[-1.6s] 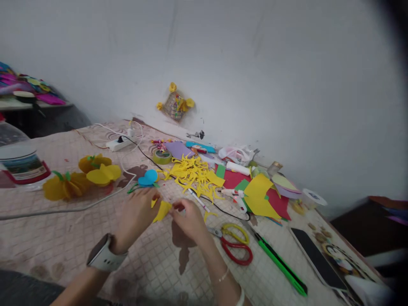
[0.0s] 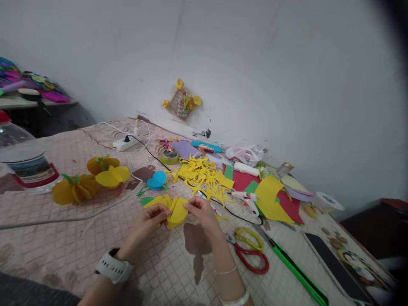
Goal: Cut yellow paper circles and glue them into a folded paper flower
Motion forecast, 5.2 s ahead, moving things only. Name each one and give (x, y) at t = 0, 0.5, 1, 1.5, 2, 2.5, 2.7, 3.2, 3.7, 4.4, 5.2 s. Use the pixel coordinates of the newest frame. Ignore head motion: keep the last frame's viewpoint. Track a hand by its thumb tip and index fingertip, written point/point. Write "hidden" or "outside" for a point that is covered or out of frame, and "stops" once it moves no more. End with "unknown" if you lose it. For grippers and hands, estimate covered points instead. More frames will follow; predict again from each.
stack of yellow paper circles: (177, 212) (175, 212) (171, 219) (172, 215) (158, 210) (160, 209) (159, 210) (167, 210) (154, 207) (154, 204) (138, 196)
right hand: (185, 205)/(187, 207) (199, 199)/(199, 199) (179, 215)/(182, 214) (175, 206)/(177, 205) (178, 207)/(179, 206) (185, 212)/(180, 203) (182, 209)/(177, 205) (173, 206)/(174, 206) (167, 202)/(170, 202) (166, 203)/(162, 201) (154, 211)/(160, 197)

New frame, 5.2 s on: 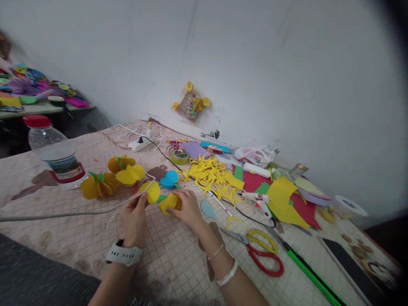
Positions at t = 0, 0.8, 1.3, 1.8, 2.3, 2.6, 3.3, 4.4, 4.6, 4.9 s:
stack of yellow paper circles: (154, 193) (167, 199) (168, 200) (155, 193) (168, 199) (168, 197) (155, 193) (152, 192) (156, 193) (164, 198)
left hand: (145, 191)/(144, 187) (160, 194)/(160, 191) (162, 193)/(162, 189) (147, 191)/(147, 188) (163, 194)/(163, 191) unknown
right hand: (168, 207)/(173, 195) (190, 190)/(187, 190) (171, 208)/(164, 210) (174, 203)/(177, 194) (176, 198)/(174, 200) (169, 204)/(165, 205) (172, 206)/(176, 198) (175, 196)/(175, 191) (171, 204)/(173, 197) (185, 191)/(182, 193)

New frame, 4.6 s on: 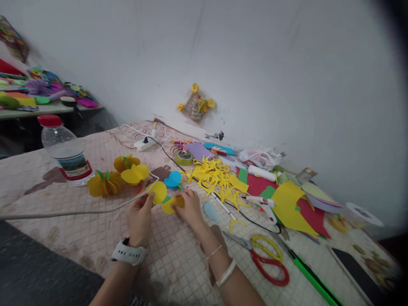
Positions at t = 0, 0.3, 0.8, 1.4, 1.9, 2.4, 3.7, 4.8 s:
stack of yellow paper circles: (159, 193) (166, 199) (168, 197) (161, 194) (169, 198) (176, 204) (169, 196) (161, 193)
left hand: (151, 191)/(150, 188) (162, 194)/(162, 191) (164, 195)/(165, 192) (156, 192)/(156, 189) (164, 194)/(164, 191) (173, 198)/(175, 195) (163, 194)/(163, 190) (154, 192)/(153, 188)
right hand: (174, 205)/(175, 198) (188, 193)/(185, 194) (169, 207)/(166, 208) (182, 199)/(184, 196) (194, 191)/(193, 189) (181, 196)/(179, 195) (185, 193)/(184, 192) (207, 181)/(205, 181)

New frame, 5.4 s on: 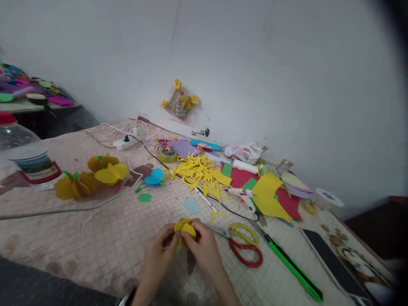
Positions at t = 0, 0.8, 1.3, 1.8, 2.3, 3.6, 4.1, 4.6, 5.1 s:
stack of yellow paper circles: (184, 229) (159, 220) (166, 225) (164, 225) (161, 224) (172, 228) (172, 227) (168, 225) (172, 227)
left hand: (181, 233)/(182, 230) (161, 223)/(157, 219) (163, 227)/(160, 224) (164, 226)/(161, 223) (163, 225)/(159, 223) (173, 229)/(168, 225) (168, 227)/(165, 224) (163, 227)/(160, 225) (169, 229)/(165, 226)
right hand: (184, 233)/(185, 236) (188, 228)/(185, 219) (174, 220)/(175, 226) (178, 221)/(183, 210) (185, 223)/(187, 227) (179, 220)/(183, 217) (185, 218)/(189, 227) (187, 220)/(193, 226) (181, 219)/(182, 223)

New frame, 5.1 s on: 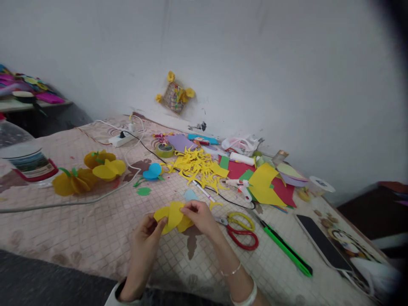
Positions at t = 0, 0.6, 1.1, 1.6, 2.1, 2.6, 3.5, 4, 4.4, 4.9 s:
stack of yellow paper circles: (171, 217) (173, 220) (170, 220) (172, 220) (157, 219) (175, 220) (175, 226) (187, 222) (192, 218) (187, 213)
left hand: (168, 218)/(165, 216) (172, 220)/(169, 218) (167, 218)/(164, 220) (171, 218)/(169, 220) (156, 214)/(153, 218) (175, 216)/(171, 219) (175, 219)/(169, 226) (172, 222)/(173, 218) (182, 223)/(183, 218) (179, 216)/(172, 207)
right hand: (180, 210)/(181, 214) (174, 214)/(178, 215) (184, 211)/(186, 208) (177, 213)/(176, 215) (188, 204)/(190, 209) (174, 214)/(180, 215) (180, 216)/(184, 213) (197, 212)/(193, 212) (193, 213)/(191, 214) (183, 223)/(186, 209)

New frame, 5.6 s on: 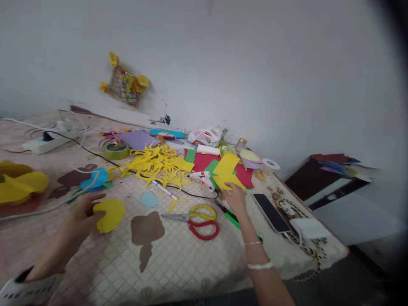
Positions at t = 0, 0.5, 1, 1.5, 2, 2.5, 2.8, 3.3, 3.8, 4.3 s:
stack of yellow paper circles: (110, 215) (102, 215) (101, 216) (91, 222) stops
rectangular yellow paper sheet: (228, 180) (228, 179) (237, 167) (134, 246) (138, 246) (138, 244) (137, 237) (140, 244) (139, 238) (139, 231)
light blue paper circle: (150, 200) (150, 200) (150, 200) (150, 200) (146, 200) (159, 199) (159, 238) (156, 244) (164, 236) hidden
left hand: (110, 205)/(108, 196) (102, 205)/(99, 199) (106, 217)/(108, 205) (111, 221)/(117, 211) (122, 268)/(126, 251) (122, 284)/(125, 264) (123, 271)/(123, 258) (127, 279)/(124, 262) (123, 271)/(126, 263) (128, 245)/(121, 256)
right hand: (221, 190)/(222, 184) (224, 187)/(224, 184) (243, 176)/(240, 172) (147, 288)/(141, 272) (144, 194)/(147, 190) (153, 200)/(155, 203) (157, 237)/(154, 236) (156, 241)/(154, 231) (168, 232)/(170, 215) (156, 238)/(160, 220)

